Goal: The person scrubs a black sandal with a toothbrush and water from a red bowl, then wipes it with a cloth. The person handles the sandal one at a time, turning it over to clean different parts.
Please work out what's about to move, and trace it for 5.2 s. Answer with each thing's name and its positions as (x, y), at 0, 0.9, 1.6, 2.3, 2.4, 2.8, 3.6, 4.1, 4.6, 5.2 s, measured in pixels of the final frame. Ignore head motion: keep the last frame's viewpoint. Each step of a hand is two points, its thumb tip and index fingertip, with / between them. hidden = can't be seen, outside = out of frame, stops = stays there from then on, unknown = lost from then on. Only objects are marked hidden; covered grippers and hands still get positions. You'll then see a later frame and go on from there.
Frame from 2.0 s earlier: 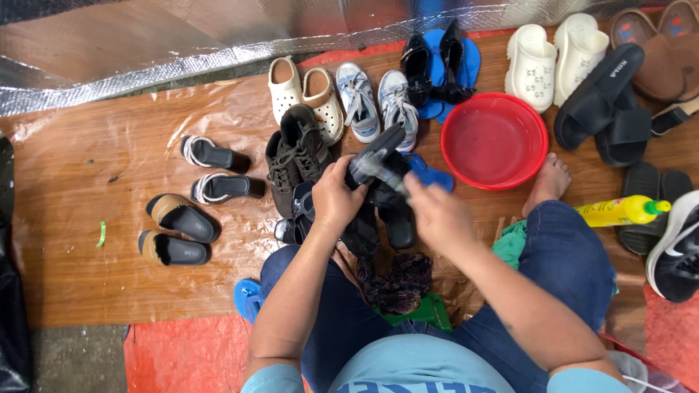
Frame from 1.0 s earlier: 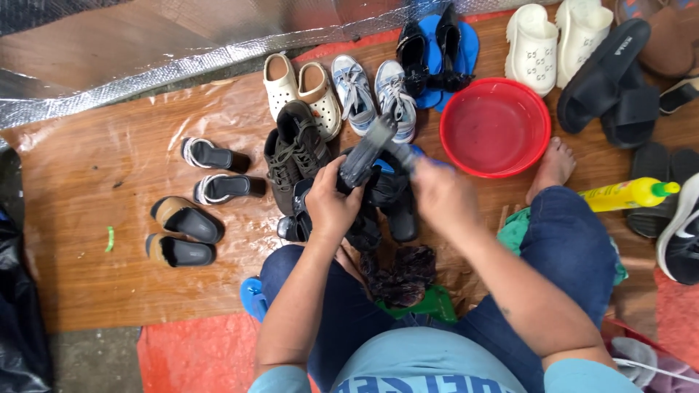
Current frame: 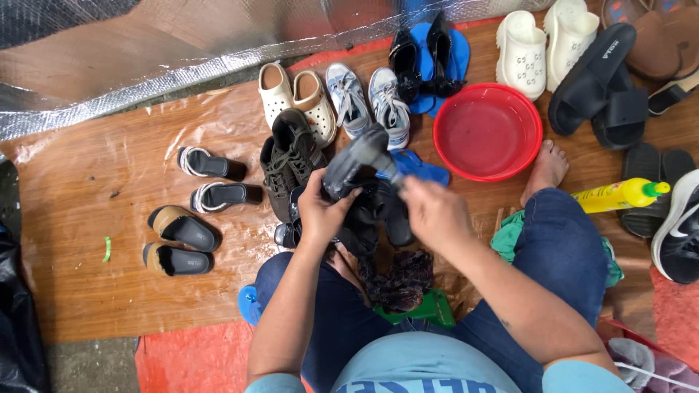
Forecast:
black strapped sandal: (356, 164) (361, 165) (359, 161) (362, 166) (362, 168) (361, 164) (356, 169) (348, 168) (337, 180) (371, 166)
white toothbrush: (388, 170) (377, 190) (378, 184) (402, 159) (408, 150) (392, 167) (389, 200) (402, 168) (399, 176) (467, 126)
left hand: (358, 191)/(335, 170) (358, 185)/(335, 163) (359, 186)/(334, 169) (359, 189)/(337, 165) (357, 189)/(336, 164) (355, 190)/(333, 165) (352, 194)/(332, 170) (352, 194)/(322, 173) (332, 189)/(307, 169) (346, 193)/(328, 167)
right hand: (404, 192)/(400, 178) (395, 205)/(393, 193) (401, 196)/(399, 190) (416, 183)/(414, 173) (417, 187)/(413, 182) (407, 194)/(406, 184) (401, 203)/(390, 213) (405, 201)/(394, 209) (384, 224)/(392, 184) (421, 169)/(445, 145)

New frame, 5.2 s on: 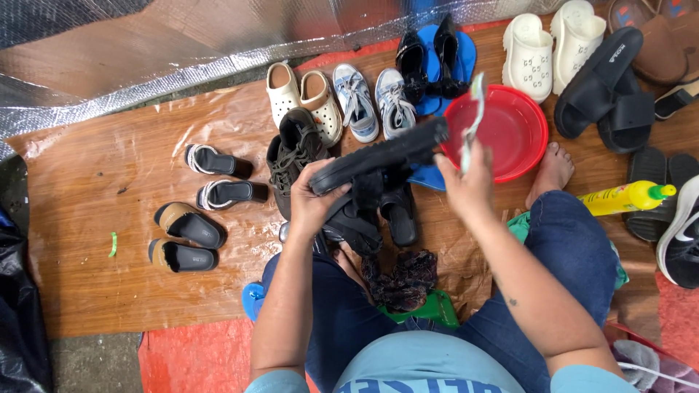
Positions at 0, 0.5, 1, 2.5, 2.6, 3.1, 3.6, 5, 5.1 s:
black strapped sandal: (377, 162) (378, 153) (366, 149) (366, 155) (369, 151) (358, 150) (357, 140) (368, 153) (370, 150)
white toothbrush: (473, 122) (397, 158) (392, 160) (381, 178) (381, 185) (432, 136) (384, 181) (409, 151) (381, 183)
left hand: (352, 188)/(334, 163) (357, 183)/(339, 163) (343, 186)/(319, 168) (349, 184)/(328, 164) (349, 184)/(327, 164) (337, 184)/(310, 165) (341, 181)/(314, 164) (353, 187)/(328, 166) (355, 185)/(330, 164)
right hand: (427, 165)/(450, 142) (401, 193)/(400, 195) (412, 183)/(410, 188) (395, 208)/(397, 216) (399, 202)/(403, 211) (425, 167)/(421, 176) (393, 209)/(394, 213) (412, 183)/(411, 191) (398, 203)/(402, 210)

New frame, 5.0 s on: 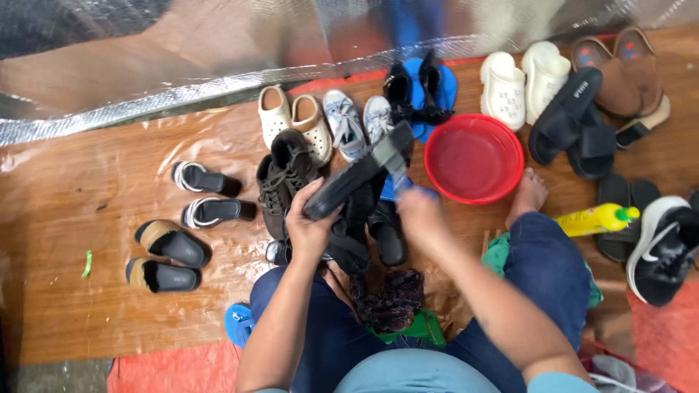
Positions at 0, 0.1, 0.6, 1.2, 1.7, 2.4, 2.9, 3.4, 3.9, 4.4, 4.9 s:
black strapped sandal: (359, 172) (361, 170) (371, 176) (359, 172) (358, 173) (361, 161) (360, 158) (353, 168) (344, 169) (338, 169) (335, 168)
white toothbrush: (398, 172) (369, 202) (385, 188) (355, 225) (397, 170) (370, 199) (396, 171) (374, 194) (442, 197) (451, 229) (451, 229)
left hand: (344, 205)/(321, 184) (346, 203)/(323, 183) (354, 206)/(334, 187) (344, 201)/(331, 183) (341, 205)/(320, 184) (317, 190)/(315, 189) (314, 190)/(313, 188) (310, 189)/(309, 193) (308, 186)/(300, 189) (302, 180)/(281, 193) (303, 179)/(278, 191)
right hand: (400, 203)/(399, 210) (387, 221)/(391, 229) (390, 212)/(395, 219) (371, 235)/(383, 239) (399, 202)/(399, 212) (379, 217)/(384, 226) (398, 197)/(407, 202) (381, 225)/(382, 234) (434, 217)/(431, 221) (390, 320)/(385, 297) (385, 317)/(389, 312)

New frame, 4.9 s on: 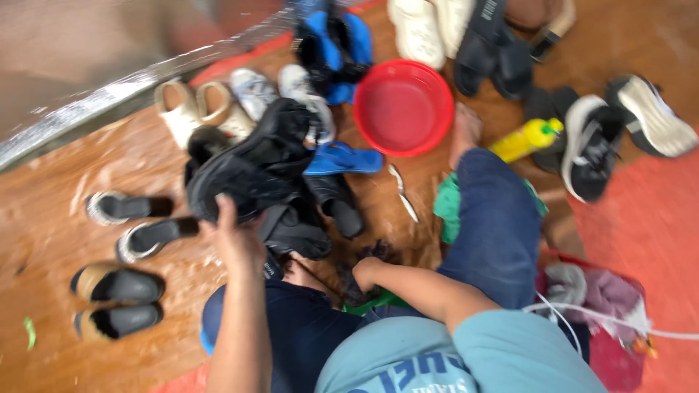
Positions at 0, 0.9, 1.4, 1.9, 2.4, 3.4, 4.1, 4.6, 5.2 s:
black strapped sandal: (253, 162) (274, 138) (269, 144) (278, 147) (280, 156) (255, 153) (265, 139) (271, 151) (299, 165)
dark patterned cloth: (366, 269) (218, 160) (222, 163) (249, 165) (175, 222) (272, 184) (287, 177) (291, 146) (333, 125)
left hand: (217, 185)/(200, 204) (267, 185)/(240, 178) (255, 189)/(234, 179) (260, 188)/(239, 180) (260, 176)/(219, 179) (237, 185)/(219, 182) (262, 191)/(231, 181) (267, 203)/(233, 184) (292, 211)/(262, 187)
right hand: (360, 289)/(363, 282) (255, 154)/(245, 108) (255, 147)/(241, 102) (253, 151)/(257, 110) (224, 220)/(214, 198) (351, 153)/(310, 166) (310, 225)/(270, 180) (285, 175)/(280, 167) (318, 147)/(315, 119)

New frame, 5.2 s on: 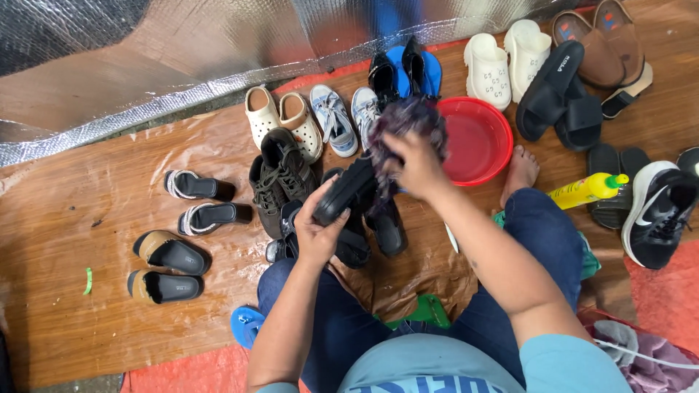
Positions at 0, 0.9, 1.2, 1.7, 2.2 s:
black strapped sandal: (369, 170) (364, 184) (374, 197) (364, 201) (375, 198)
dark patterned cloth: (406, 140) (429, 143) (473, 148) (354, 196) (358, 199)
left hand: (354, 210)/(333, 183) (319, 222)/(299, 191) (310, 229)/(302, 203) (335, 228)/(329, 210) (344, 225)/(334, 210)
right hand: (382, 161)/(384, 136) (436, 121)/(431, 113) (448, 142)/(439, 126) (332, 219)/(308, 194) (370, 210)/(370, 184)

